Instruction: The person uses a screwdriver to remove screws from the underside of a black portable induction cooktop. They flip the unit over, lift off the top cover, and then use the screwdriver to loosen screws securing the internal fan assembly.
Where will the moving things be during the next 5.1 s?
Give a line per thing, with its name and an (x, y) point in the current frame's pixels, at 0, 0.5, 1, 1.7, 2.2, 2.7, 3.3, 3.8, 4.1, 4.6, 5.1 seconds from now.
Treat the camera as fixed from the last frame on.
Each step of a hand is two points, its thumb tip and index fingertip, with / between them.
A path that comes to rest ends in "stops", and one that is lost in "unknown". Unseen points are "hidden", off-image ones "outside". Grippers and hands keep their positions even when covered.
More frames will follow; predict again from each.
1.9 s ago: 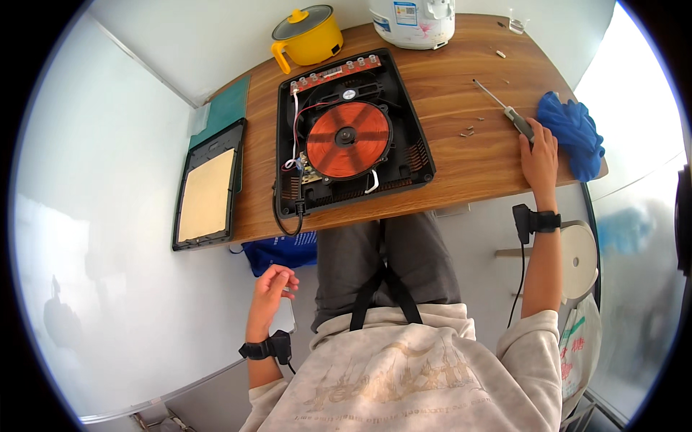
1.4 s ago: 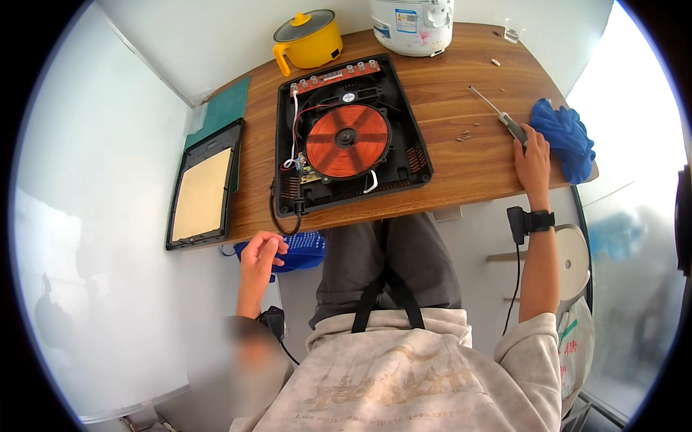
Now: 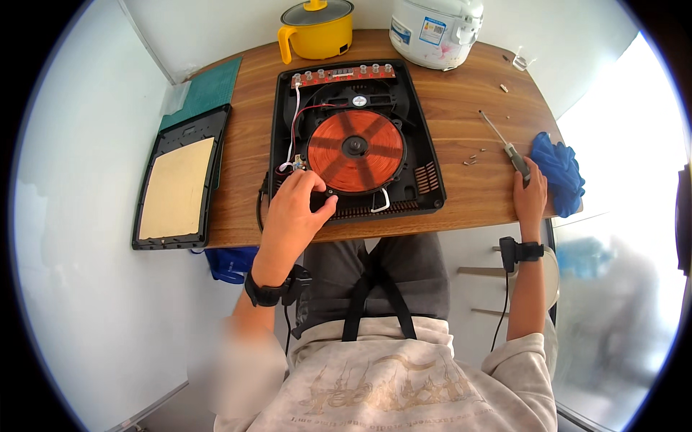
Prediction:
gray and white handled screwdriver: (510, 150) (525, 151) (416, 197) (402, 191) (384, 169) (340, 149) (343, 150) (333, 147) (333, 143) (314, 152) (303, 175)
left hand: (331, 199)/(320, 189) (336, 199)/(324, 189) (336, 200)/(329, 183) (338, 200)/(336, 188) (339, 199)/(336, 187) (341, 200)/(335, 187) (338, 198)/(333, 181) stops
right hand: (519, 172)/(525, 158) (532, 166)/(538, 157) (452, 212)/(442, 187) (442, 203)/(423, 178) (441, 174)/(402, 154) (347, 143)/(337, 118) (332, 135)/(341, 99) (329, 137)/(324, 107) (319, 128)/(313, 100) (290, 138)/(290, 102) (294, 175)/(296, 154)

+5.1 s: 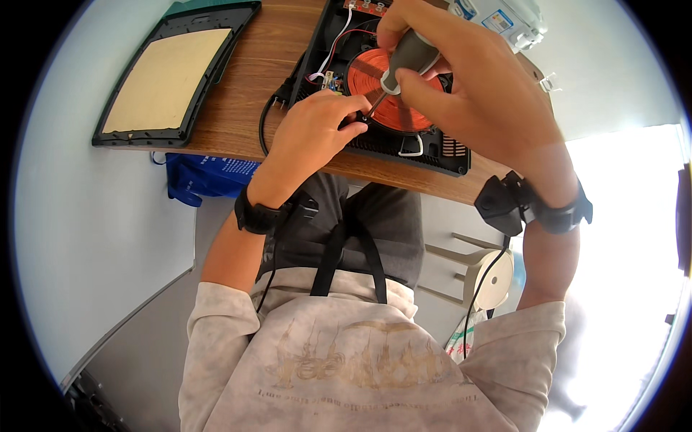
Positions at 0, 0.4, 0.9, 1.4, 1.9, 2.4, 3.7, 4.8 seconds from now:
gray and white handled screwdriver: (395, 79) (398, 81) (429, 84) (432, 84) (430, 94) (416, 109) (436, 111) (424, 86)
right hand: (401, 71)/(406, 52) (413, 73)/(420, 53) (461, 78)/(452, 54) (461, 76)/(457, 55) (450, 83)/(464, 72) (429, 100)/(455, 87) (455, 88)/(483, 102) (431, 57)/(459, 60)

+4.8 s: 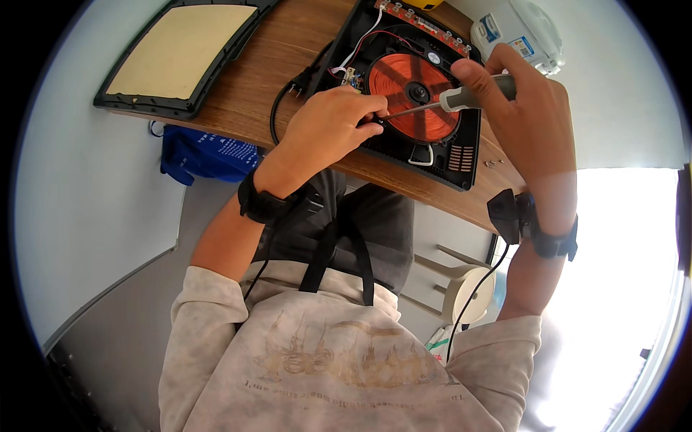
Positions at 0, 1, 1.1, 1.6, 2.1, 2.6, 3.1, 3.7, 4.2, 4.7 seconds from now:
gray and white handled screwdriver: (452, 100) (449, 118) (442, 130) (480, 137) (465, 137) (453, 138) (431, 124) (449, 114) (459, 130) (459, 131)
right hand: (465, 74)/(490, 82) (469, 124)/(472, 96) (466, 144)/(465, 117) (497, 157)/(501, 135) (486, 153)/(485, 132) (468, 148)/(476, 134) (441, 116)/(461, 110) (477, 124)/(478, 103) (484, 127)/(488, 129) (481, 123)/(487, 128)

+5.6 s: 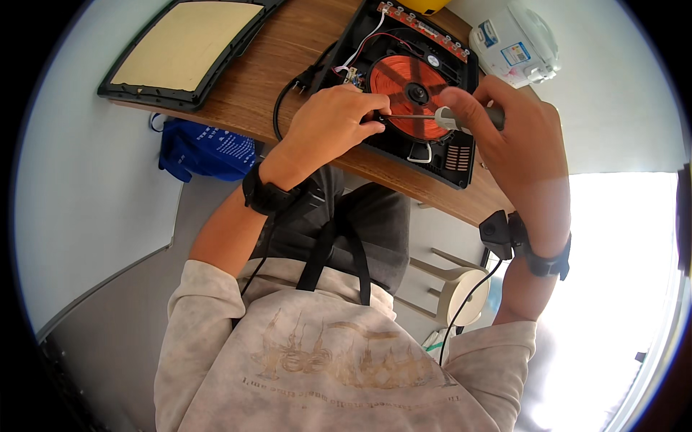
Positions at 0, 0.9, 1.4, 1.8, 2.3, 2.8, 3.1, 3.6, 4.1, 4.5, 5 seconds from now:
gray and white handled screwdriver: (446, 118) (470, 112) (460, 122) (462, 117) (455, 98) (444, 101) (439, 100) (457, 117) (454, 120) (445, 125) (440, 124)
right hand: (448, 103)/(471, 111) (487, 122)/(492, 105) (475, 118)/(483, 115) (479, 99)/(486, 113) (466, 77)/(484, 80) (452, 79)/(486, 78) (453, 91)/(472, 70) (477, 120)/(489, 108) (474, 123)/(485, 113) (455, 121)/(478, 118) (453, 117)/(470, 115)

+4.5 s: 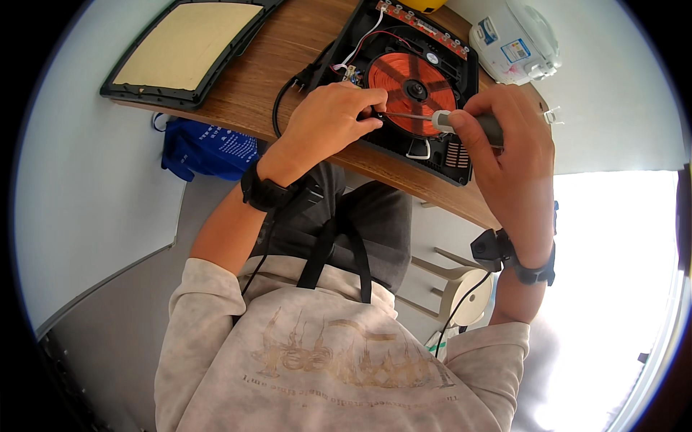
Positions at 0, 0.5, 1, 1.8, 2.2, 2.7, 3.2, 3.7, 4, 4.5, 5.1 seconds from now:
gray and white handled screwdriver: (442, 121) (437, 120) (445, 116) (486, 148) (469, 136) (457, 136) (452, 140) (455, 136) (454, 137) (451, 124) (431, 90)
right hand: (452, 116)/(476, 114) (450, 113)/(467, 111) (469, 131)/(468, 115) (497, 168)/(503, 152) (487, 149)/(497, 135) (469, 157)/(484, 139) (468, 169)/(479, 150) (477, 166)/(475, 157) (479, 169)/(477, 163) (488, 154)/(480, 148) (444, 60)/(456, 59)

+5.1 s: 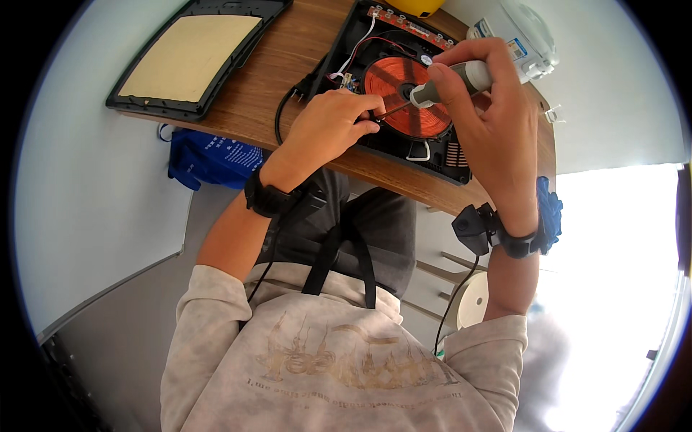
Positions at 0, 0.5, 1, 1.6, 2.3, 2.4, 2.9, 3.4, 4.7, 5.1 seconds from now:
gray and white handled screwdriver: (423, 95) (425, 93) (421, 86) (420, 90) (488, 134) (499, 161) (495, 195) (495, 203) (482, 211) (483, 215)
left hand: (376, 127)/(375, 114) (376, 129)/(375, 115) (376, 128)/(375, 115) (376, 128)/(376, 115) (378, 127)/(375, 117) (378, 123)/(372, 116) (368, 115)/(360, 115) (354, 112)/(344, 109) (357, 114)/(348, 111) (359, 115)/(357, 110)
right hand: (434, 65)/(447, 63) (436, 67)/(464, 61) (430, 68)/(451, 45) (420, 70)/(454, 48) (508, 136)/(532, 122) (517, 165)/(539, 155) (512, 203)/(533, 195) (509, 209)/(529, 201) (496, 217)/(515, 209) (497, 220)/(516, 213)

